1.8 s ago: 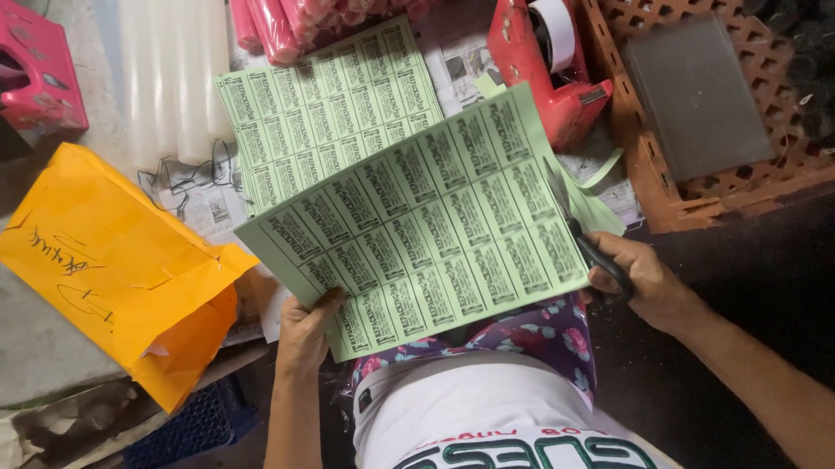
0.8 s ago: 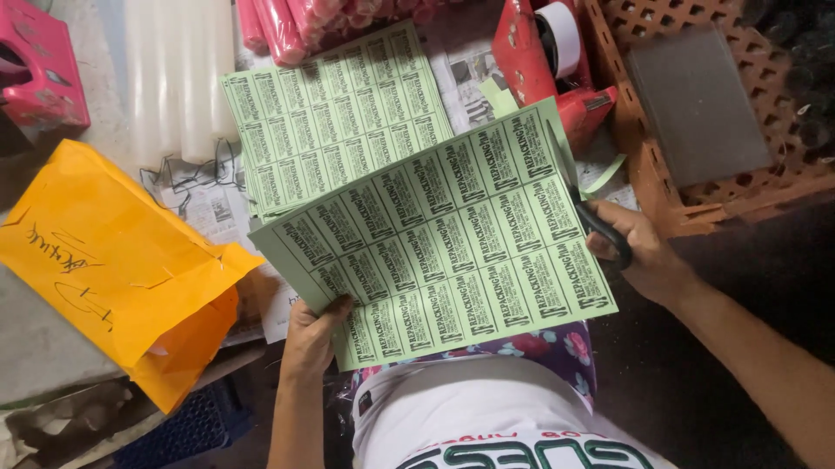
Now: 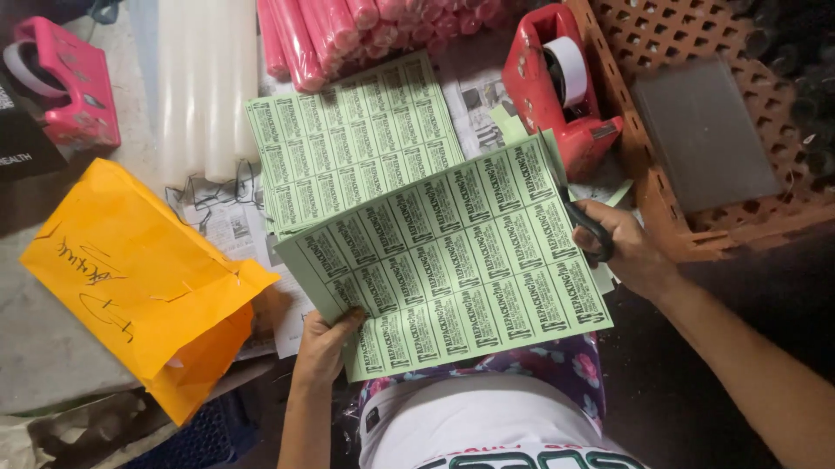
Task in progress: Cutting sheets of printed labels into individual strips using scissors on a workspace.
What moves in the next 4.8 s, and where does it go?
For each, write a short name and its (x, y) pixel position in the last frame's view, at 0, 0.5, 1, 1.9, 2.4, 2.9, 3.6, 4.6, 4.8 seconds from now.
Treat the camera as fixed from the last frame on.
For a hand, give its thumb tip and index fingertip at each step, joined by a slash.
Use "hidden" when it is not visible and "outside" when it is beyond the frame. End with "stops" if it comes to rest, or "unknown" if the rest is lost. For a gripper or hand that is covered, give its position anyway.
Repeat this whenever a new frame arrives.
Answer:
black-handled scissors: (574, 211) (559, 198) (560, 155) (469, 145) (467, 180) (530, 252) (569, 271) stops
green printed label sheet: (446, 261) (444, 255) (430, 269) (364, 203) (383, 247) (370, 255) (383, 222) (395, 224) (408, 234)
left hand: (364, 309)/(361, 300) (364, 308)/(368, 298) (343, 311)/(350, 299) (239, 362)/(305, 297) (370, 312)/(366, 307) (338, 323)/(329, 343) (320, 295)/(293, 299) (330, 290)/(319, 295) (335, 295)/(309, 300)
right hand: (574, 229)/(565, 226) (564, 218)/(560, 227) (543, 219)/(555, 160) (414, 166)/(447, 163) (434, 215)/(459, 200) (539, 299)/(539, 261) (585, 313)/(561, 281) stops

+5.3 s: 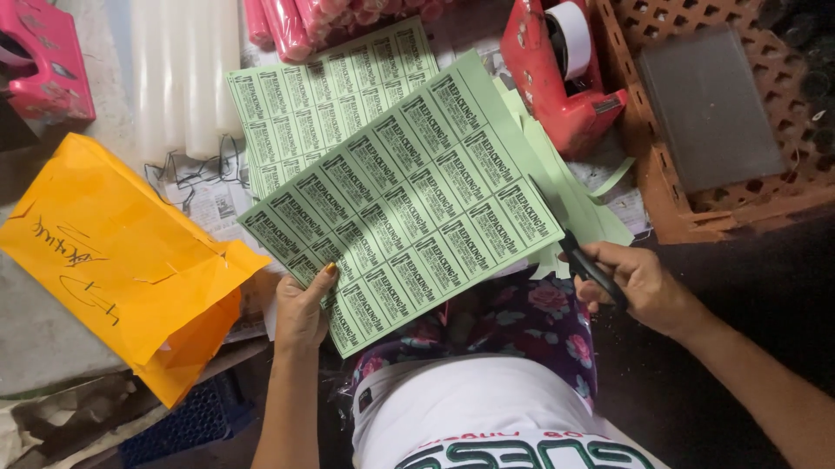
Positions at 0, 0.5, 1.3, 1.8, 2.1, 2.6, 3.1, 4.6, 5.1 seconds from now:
black-handled scissors: (573, 249) (581, 241) (581, 231) (582, 231) (579, 229) (577, 215) (571, 205) (565, 164) (533, 247)
green printed label sheet: (404, 211) (424, 219) (435, 231) (445, 241) (442, 240) (445, 244) (441, 241) (369, 150) (352, 119)
left hand: (333, 270)/(324, 277) (347, 276)/(344, 276) (352, 285)/(337, 278) (363, 289)/(351, 289) (362, 289)/(357, 288) (363, 287)/(358, 297) (367, 278)/(363, 283) (305, 178)/(286, 178) (280, 135)/(270, 134)
right hand: (580, 289)/(563, 263) (581, 281)/(564, 253) (596, 261)/(568, 255) (594, 263)/(563, 241) (587, 265)/(563, 249) (586, 250)/(560, 231) (562, 238)/(558, 220) (555, 214)/(558, 184) (530, 295)/(533, 258)

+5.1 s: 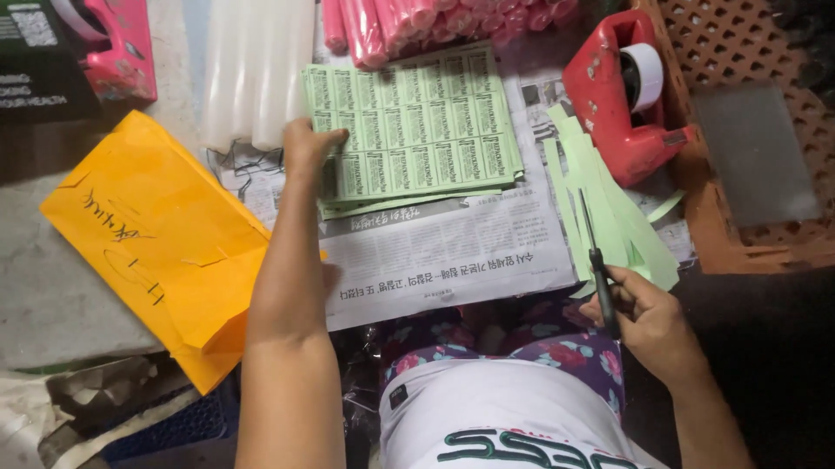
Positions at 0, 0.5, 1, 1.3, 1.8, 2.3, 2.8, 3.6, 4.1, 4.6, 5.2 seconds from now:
black-handled scissors: (596, 261) (529, 267) (537, 261) (540, 261) (536, 260) (532, 263) (530, 264) (503, 255) (520, 229) (536, 225) (543, 225)
green printed label sheet: hidden hidden hidden hidden (265, 247) (265, 248) (264, 247) (344, 292) (419, 271) (436, 262) (441, 272)
left hand: (346, 134)/(334, 131) (325, 293)/(329, 294) (252, 257)/(249, 241) (271, 263)/(246, 251) (263, 263)/(247, 249) (254, 260)/(254, 247) (248, 252)/(243, 253) (420, 228)/(414, 237) (496, 196)/(491, 205) (320, 331)/(317, 335) (365, 314)/(365, 309)
right hand: (592, 306)/(594, 271) (536, 313)/(531, 272) (538, 315)/(535, 271) (539, 314)/(539, 268) (538, 310)/(537, 267) (532, 315)/(532, 273) (529, 315)/(530, 272) (486, 297)/(498, 261) (527, 265)/(529, 232) (527, 264)/(541, 232) (536, 266)/(547, 232)

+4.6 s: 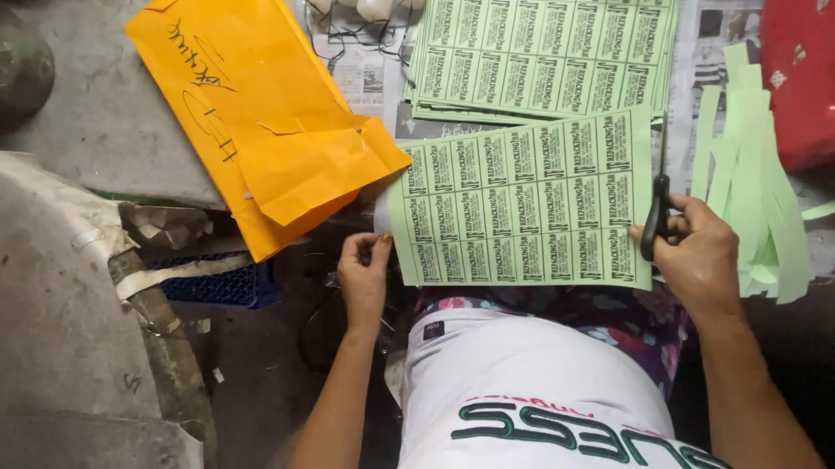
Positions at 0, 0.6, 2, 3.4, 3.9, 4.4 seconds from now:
black-handled scissors: (659, 190) (668, 193) (759, 254) (750, 252) (751, 255) (750, 261)
green printed label sheet: (522, 202) (528, 214) (555, 121) (552, 126) (562, 142) (570, 148)
left hand: (385, 239)/(379, 241) (432, 235)/(430, 230) (452, 173)/(450, 170) (451, 176)/(449, 173) (461, 179)/(458, 176) (466, 182)/(465, 183)
right hand: (631, 231)/(660, 200) (642, 237)/(668, 202) (758, 294)/(738, 272) (746, 299)/(734, 271) (748, 295)/(734, 269) (740, 294)/(732, 271)

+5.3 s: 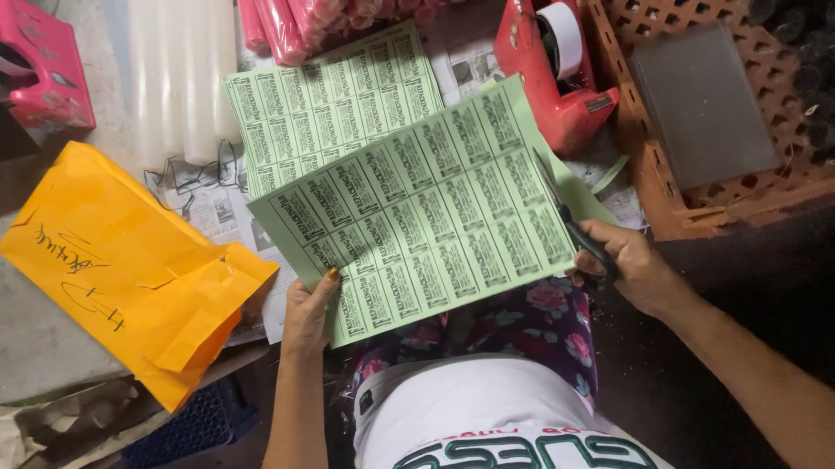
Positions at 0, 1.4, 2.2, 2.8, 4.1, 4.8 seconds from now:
black-handled scissors: (571, 227) (555, 191) (482, 136) (440, 59) (549, 246) (554, 237)
green printed label sheet: (420, 218) (433, 236) (418, 268) (332, 170) (343, 228) (369, 200)
left hand: (336, 269)/(337, 267) (349, 277)/(351, 278) (319, 273)/(330, 271) (156, 276)/(218, 254) (300, 306)/(300, 309) (303, 272)/(304, 281)
right hand: (568, 252)/(561, 243) (550, 204)/(550, 206) (472, 193)/(470, 109) (441, 20)/(435, 61) (565, 292)/(554, 263) (569, 277)/(543, 247)

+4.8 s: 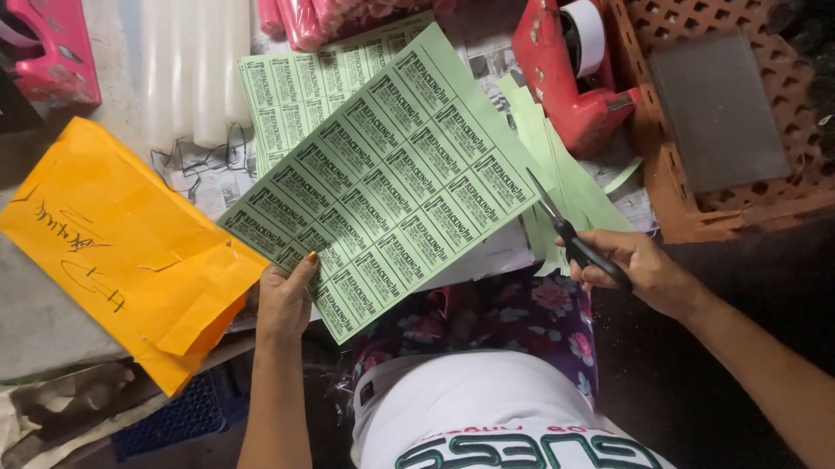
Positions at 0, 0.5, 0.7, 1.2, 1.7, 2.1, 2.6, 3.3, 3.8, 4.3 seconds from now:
black-handled scissors: (569, 233) (566, 231) (566, 233) (567, 236) (573, 240) (577, 228) (577, 226) (570, 205) (571, 181) (559, 155)
green printed label sheet: (384, 189) (386, 188) (386, 191) (400, 208) (407, 208) (427, 222) (429, 224) (438, 227) (450, 225) (455, 222)
left hand: (315, 259)/(316, 267) (317, 258)/(318, 262) (318, 259)/(320, 263) (329, 265)/(325, 253) (333, 261)/(330, 249) (350, 262)/(348, 255) (350, 267)/(350, 256) (358, 267)/(362, 258) (365, 266)/(368, 259) (364, 257)/(365, 246)
right hand: (584, 273)/(557, 242) (581, 273)/(557, 241) (579, 275)/(560, 243) (577, 275)/(561, 246) (575, 276)/(564, 247) (579, 253)/(564, 241) (576, 252)/(562, 244) (577, 225)/(561, 218) (565, 205)/(557, 199) (552, 171)/(546, 176)

